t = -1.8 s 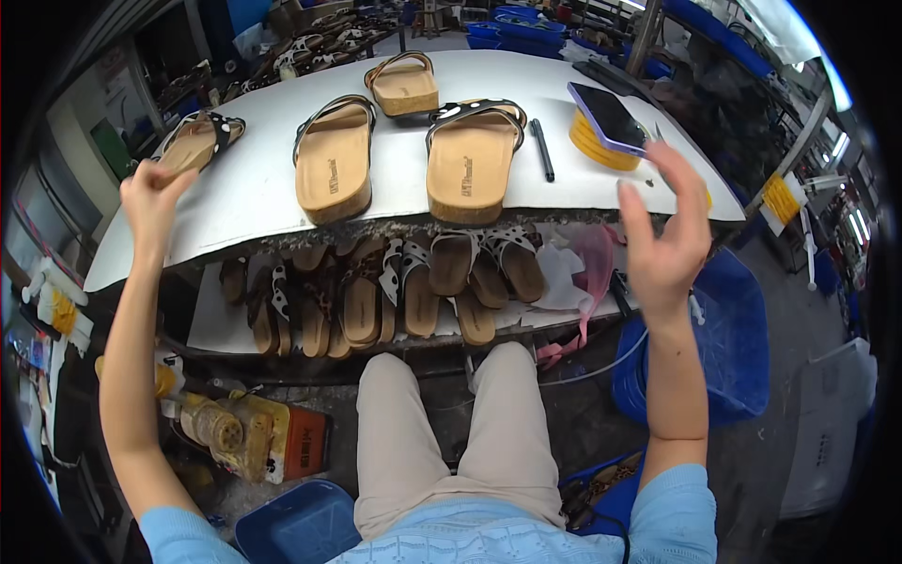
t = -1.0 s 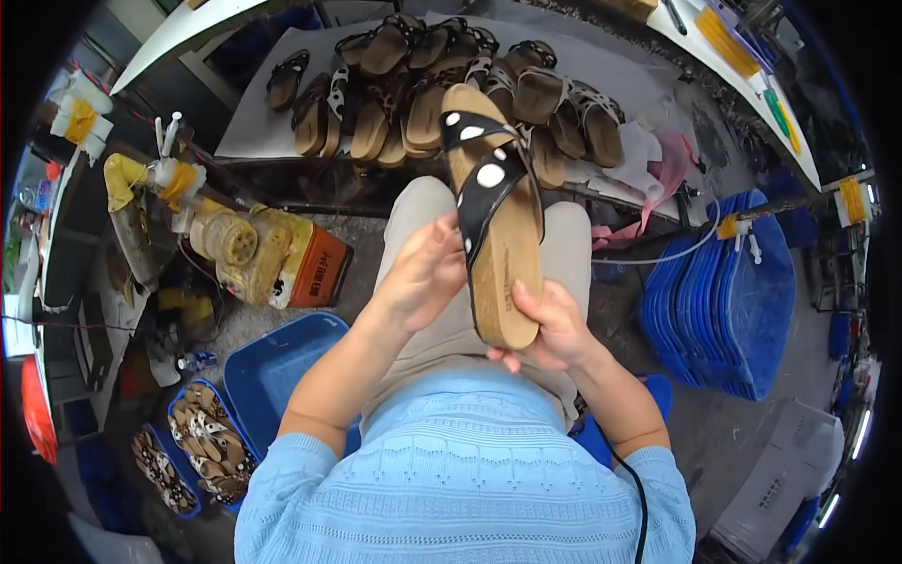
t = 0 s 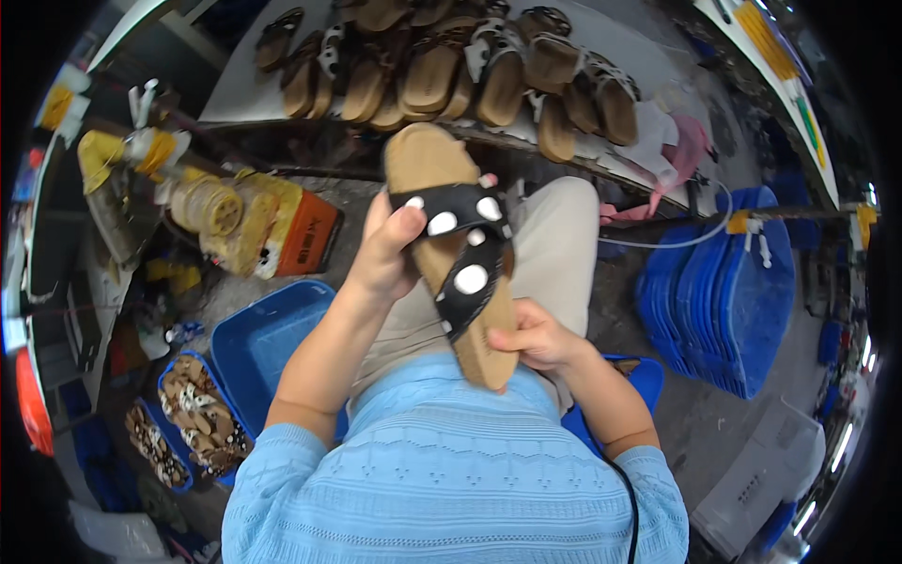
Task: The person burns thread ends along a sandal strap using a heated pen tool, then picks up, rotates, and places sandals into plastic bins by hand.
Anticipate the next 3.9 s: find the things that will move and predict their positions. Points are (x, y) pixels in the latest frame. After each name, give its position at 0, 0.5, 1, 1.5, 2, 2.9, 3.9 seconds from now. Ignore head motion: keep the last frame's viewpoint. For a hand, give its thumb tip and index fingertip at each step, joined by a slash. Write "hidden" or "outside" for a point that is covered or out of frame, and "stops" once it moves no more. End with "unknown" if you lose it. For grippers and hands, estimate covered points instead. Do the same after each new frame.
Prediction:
black polka-dot cork sandal: (457, 254) (443, 242) (424, 219) (406, 254) (419, 255) (412, 255) (408, 250)
gray and black pen: (720, 8) (720, 8) hidden hidden hidden (469, 239) (470, 248)
black pen cap: hidden hidden hidden hidden hidden (428, 254) (378, 236)
left hand: (405, 204)/(459, 152) (404, 189)/(447, 178) (379, 183)/(429, 150) (340, 198)/(410, 189) (368, 192)/(428, 195) (366, 216)/(356, 201) (404, 240)/(397, 235)
right hand: (490, 327)/(465, 325) (474, 300)/(464, 320) (743, 12)/(759, 9) (834, 149)/(838, 145) (411, 202)/(417, 198) (481, 208)/(465, 227) (444, 256)/(446, 241)

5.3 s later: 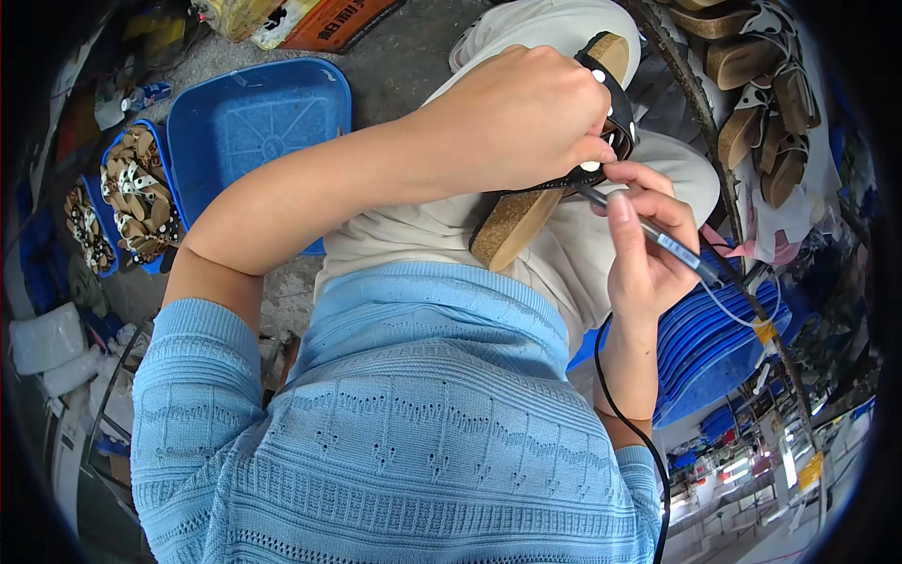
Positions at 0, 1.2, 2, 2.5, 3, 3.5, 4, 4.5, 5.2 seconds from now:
black polka-dot cork sandal: (557, 172) (563, 159) (554, 145) (544, 107) (560, 103) (564, 98) (564, 97) (562, 97) (551, 91)
gray and black pen: (651, 234) (671, 210) (656, 198) (666, 245) (610, 248) (614, 235) stops
black pen cap: hidden hidden (519, 102) (472, 110) (489, 117) (498, 113) (497, 113) (494, 113) (489, 112)
left hand: (598, 156)/(570, 129) (591, 149)/(570, 126) (563, 134)/(555, 122) (521, 109)/(524, 103) (557, 121)/(543, 105) stops
right hand: (610, 201)/(624, 196) (646, 177)/(649, 177) (634, 167)/(639, 167) (631, 207)/(670, 205) (581, 199)/(615, 208) (586, 184)/(618, 192) (587, 183)/(614, 189) (581, 182)/(610, 190) (581, 187)/(611, 193)

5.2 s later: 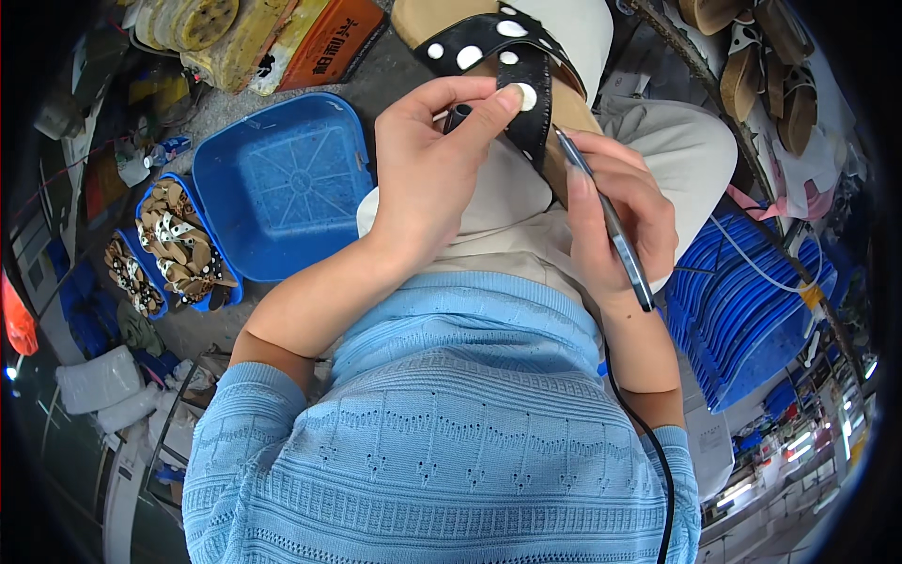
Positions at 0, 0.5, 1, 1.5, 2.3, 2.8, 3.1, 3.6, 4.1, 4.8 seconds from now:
black polka-dot cork sandal: (510, 82) (515, 85) (526, 238) (525, 246) (525, 243) stops
gray and black pen: (607, 219) (629, 172) (640, 240) (620, 271) (621, 271) (620, 270) (627, 270) (627, 275) (638, 272) (635, 266)
black pen cap: (457, 117) (472, 170) (486, 222) (491, 223) (488, 221) (485, 221) (483, 222) (477, 210) stops
left hand: (516, 97)/(508, 96) (479, 121)/(498, 131) (508, 284)/(530, 232) (521, 283)/(532, 243) (521, 279)/(539, 242) (520, 280)/(538, 243) (516, 281)/(539, 244) (510, 276)/(539, 234) stops
right hand: (565, 173)/(595, 172) (576, 137)/(608, 118) (590, 238)/(596, 200) (578, 265)/(602, 252) (577, 255)/(598, 249) (577, 254)/(598, 250) (588, 253)/(608, 250) (593, 258)/(611, 254) (602, 256)/(624, 250) (593, 247)/(611, 242)

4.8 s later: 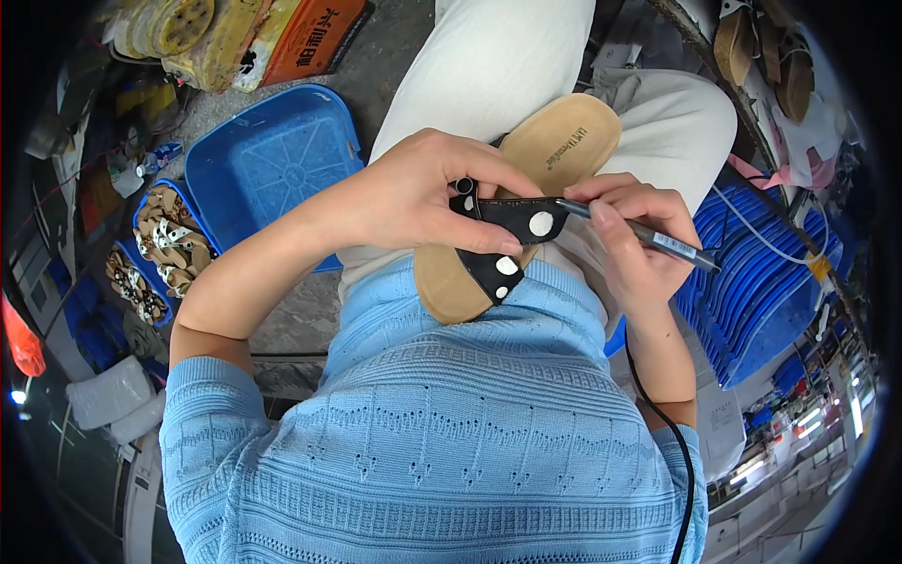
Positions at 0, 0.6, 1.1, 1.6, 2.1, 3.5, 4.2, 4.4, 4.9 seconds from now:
black pen cap: (462, 186) (456, 182) (458, 183) (460, 187) (448, 183) (440, 177) stops
left hand: (501, 249)/(534, 206) (505, 248)/(537, 200) (507, 249)/(536, 202) (507, 251)/(534, 205) (491, 246)/(529, 199) (483, 247)/(525, 187) stops
right hand: (590, 215)/(609, 208) (606, 212)/(624, 209) (599, 208)/(616, 207) (572, 217)/(591, 208) (618, 210)/(632, 211) (601, 202)/(611, 198) (607, 200)/(616, 197) stops

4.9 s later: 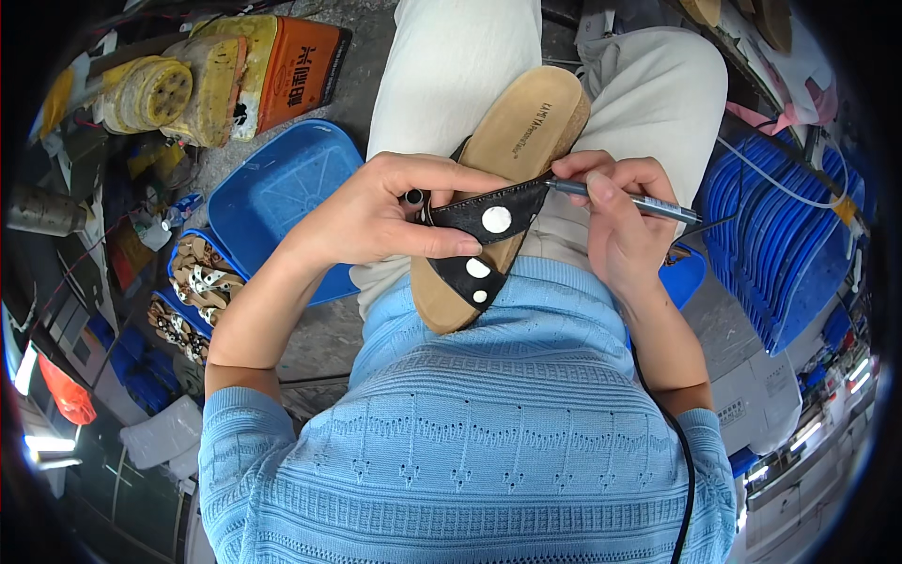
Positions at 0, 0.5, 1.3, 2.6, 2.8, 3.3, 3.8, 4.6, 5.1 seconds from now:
black polka-dot cork sandal: (498, 202) (498, 200) (476, 189) (479, 190) (478, 189) (482, 189) (485, 192) (490, 196) (491, 198)
gray and black pen: (623, 200) (626, 197) (594, 225) (603, 228) (593, 231) (601, 231) (605, 229) (597, 240) (599, 239)
black pen cap: (411, 197) (407, 196) (375, 187) (376, 190) (376, 191) (379, 193) (386, 195) (396, 198) (399, 199)
left hand: (466, 258)/(499, 188) (465, 251)/(494, 190) (425, 242)/(448, 169) (427, 246)/(452, 175) (428, 249)/(455, 178) (437, 250)/(462, 181) (441, 250)/(466, 183) (454, 250)/(478, 187) (455, 249)/(479, 188)
right hand: (594, 179)/(603, 176) (600, 177)/(608, 172) (547, 205)/(569, 184) (563, 196)/(579, 184) (553, 200)/(568, 186) (558, 202)/(571, 184) (558, 200)/(574, 183) (551, 212)/(564, 197) (551, 216)/(566, 198)

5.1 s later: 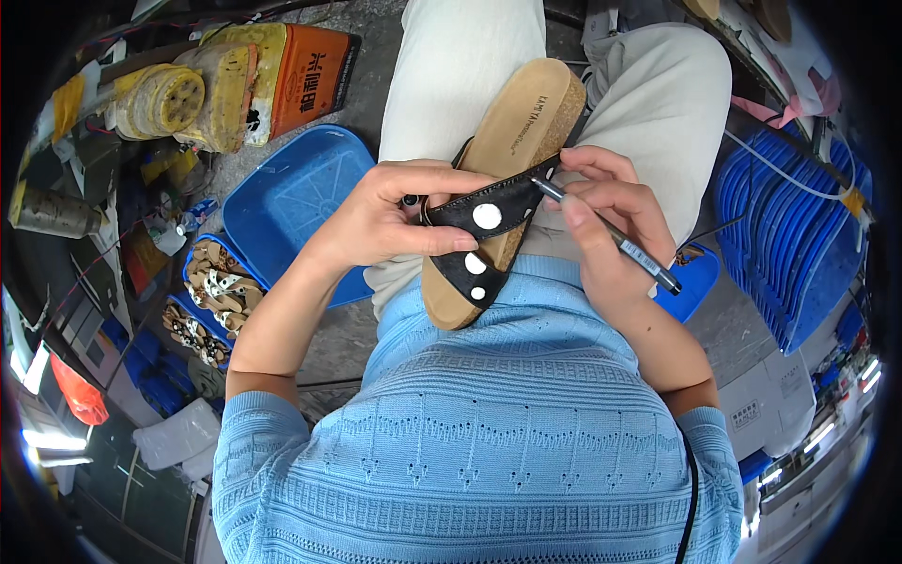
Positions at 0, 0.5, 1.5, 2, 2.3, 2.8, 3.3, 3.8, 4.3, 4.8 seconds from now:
black polka-dot cork sandal: (500, 196) (501, 199) (503, 202) (502, 205) (503, 206) stops
gray and black pen: (607, 234) (600, 246) (608, 254) (601, 256) (607, 256) (585, 277) (582, 268) (581, 268) (589, 273) (601, 270)
black pen cap: (410, 199) (417, 201) (429, 204) (434, 206) (440, 207) (475, 208) (474, 206) (473, 206) (471, 209) (467, 209)
left hand: (467, 247)/(489, 187) (476, 249)/(496, 189) (486, 251)/(510, 188) (492, 251)/(517, 190) (498, 252)/(521, 194) (511, 248)/(508, 216) (507, 245)/(500, 213) (505, 241)/(494, 214) (512, 245)/(508, 212) (509, 245)/(508, 211)
right hand: (559, 213)/(574, 194) (550, 222)/(563, 207) (562, 226)/(575, 209) (553, 227)/(563, 214) (566, 223)/(577, 211) (539, 249)/(550, 234) (526, 249)/(540, 233) (527, 245)/(542, 230) (547, 235)/(562, 225) (550, 238)/(568, 228)

